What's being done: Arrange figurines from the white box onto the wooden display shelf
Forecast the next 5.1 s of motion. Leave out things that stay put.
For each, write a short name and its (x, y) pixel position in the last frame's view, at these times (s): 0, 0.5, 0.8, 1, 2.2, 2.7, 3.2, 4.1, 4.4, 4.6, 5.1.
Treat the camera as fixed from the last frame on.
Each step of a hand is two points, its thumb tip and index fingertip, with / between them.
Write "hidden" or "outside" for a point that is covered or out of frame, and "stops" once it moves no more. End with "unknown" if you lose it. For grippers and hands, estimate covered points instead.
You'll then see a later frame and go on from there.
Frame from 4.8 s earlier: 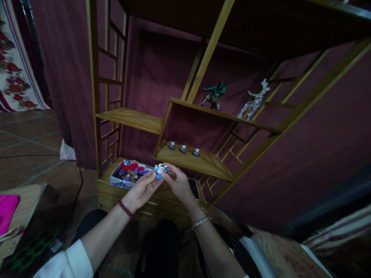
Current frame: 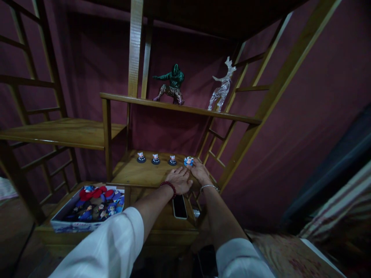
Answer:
left hand: (193, 180)/(189, 172) (193, 180)/(189, 172) (192, 181)/(189, 173) (192, 181)/(189, 174) (147, 175)/(149, 173) (144, 171)/(145, 162) (148, 167)/(147, 159) (146, 165)/(146, 161) (146, 166)/(146, 162) (145, 166)/(146, 161) (144, 170)/(146, 165)

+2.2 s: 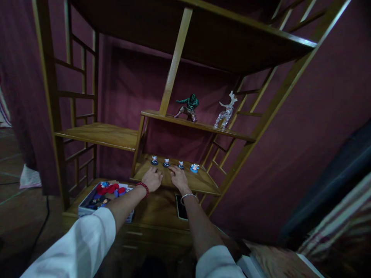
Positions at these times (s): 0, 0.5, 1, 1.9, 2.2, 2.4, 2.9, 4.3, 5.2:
left hand: (163, 175)/(163, 174) (159, 172)/(159, 165) (162, 169)/(160, 163) (160, 168)/(160, 164) (160, 168)/(160, 165) (160, 168)/(160, 165) (159, 171)/(160, 167) (140, 201)/(147, 191) (110, 219)/(117, 211)
right hand: (173, 173)/(169, 168) (163, 170)/(163, 164) (162, 167)/(164, 163) (164, 167)/(165, 164) (164, 167)/(165, 164) (164, 167)/(165, 164) (165, 169)/(166, 165) (147, 197)/(151, 183) (117, 214)/(117, 210)

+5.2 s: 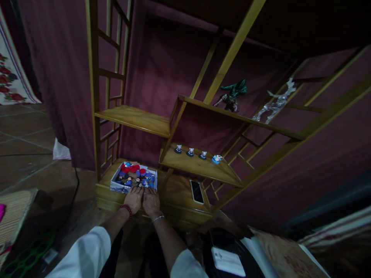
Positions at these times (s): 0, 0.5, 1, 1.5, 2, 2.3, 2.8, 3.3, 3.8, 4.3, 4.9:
left hand: (140, 195)/(144, 189) (139, 194)/(143, 190) (138, 192)/(143, 186) (139, 186)/(143, 184) (152, 187)/(158, 182) (177, 177)/(183, 168) (189, 161)/(185, 155) (187, 158)/(182, 154) (186, 157)/(183, 153) (185, 158)/(181, 155) (182, 166)/(181, 161)
right hand: (146, 192)/(144, 189) (144, 191)/(143, 194) (143, 192)/(142, 195) (142, 194)/(140, 193) (155, 190)/(151, 186) (179, 175)/(174, 171) (189, 160)/(190, 156) unknown

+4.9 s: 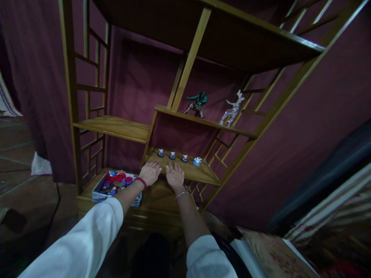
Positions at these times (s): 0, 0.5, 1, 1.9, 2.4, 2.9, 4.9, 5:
left hand: (161, 169)/(161, 165) (154, 184)/(158, 171) (142, 195)/(149, 186) (118, 196)/(117, 197) (118, 197)/(117, 198) (118, 196)/(117, 198) (123, 190)/(126, 190) (123, 190)/(126, 190)
right hand: (168, 167)/(170, 163) (160, 183)/(167, 171) (145, 195)/(148, 183) (120, 203)/(123, 196) (119, 208)/(122, 197) (119, 209)/(122, 198) (124, 193)/(123, 192) (125, 193)/(123, 192)

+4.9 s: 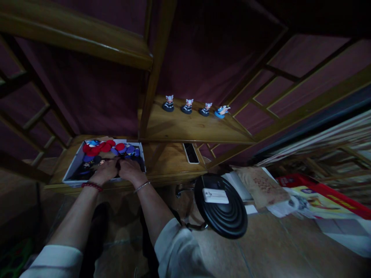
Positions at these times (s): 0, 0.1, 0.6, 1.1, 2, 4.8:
left hand: (117, 166)/(121, 162) (117, 166)/(122, 162) (113, 165)/(119, 158) (113, 162)/(119, 155) (114, 162)/(118, 159) (106, 167)/(108, 165)
right hand: (120, 169)/(118, 167) (120, 169)/(118, 167) (118, 167)/(114, 164) (115, 167)/(113, 160) (115, 169)/(115, 163) (110, 169)/(110, 166)

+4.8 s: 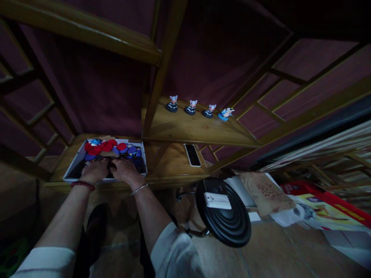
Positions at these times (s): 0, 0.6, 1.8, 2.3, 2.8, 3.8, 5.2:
left hand: (107, 167)/(109, 165) (106, 167)/(109, 164) (109, 158)/(113, 155) (110, 158)/(114, 152) (112, 158)/(116, 152) (114, 159)/(117, 153) (118, 158)/(119, 159)
right hand: (111, 169)/(111, 166) (111, 168)/(110, 168) (113, 167)/(111, 162) (113, 167)/(111, 160) (118, 166)/(113, 158) (119, 164)/(115, 161) (119, 166)/(118, 164)

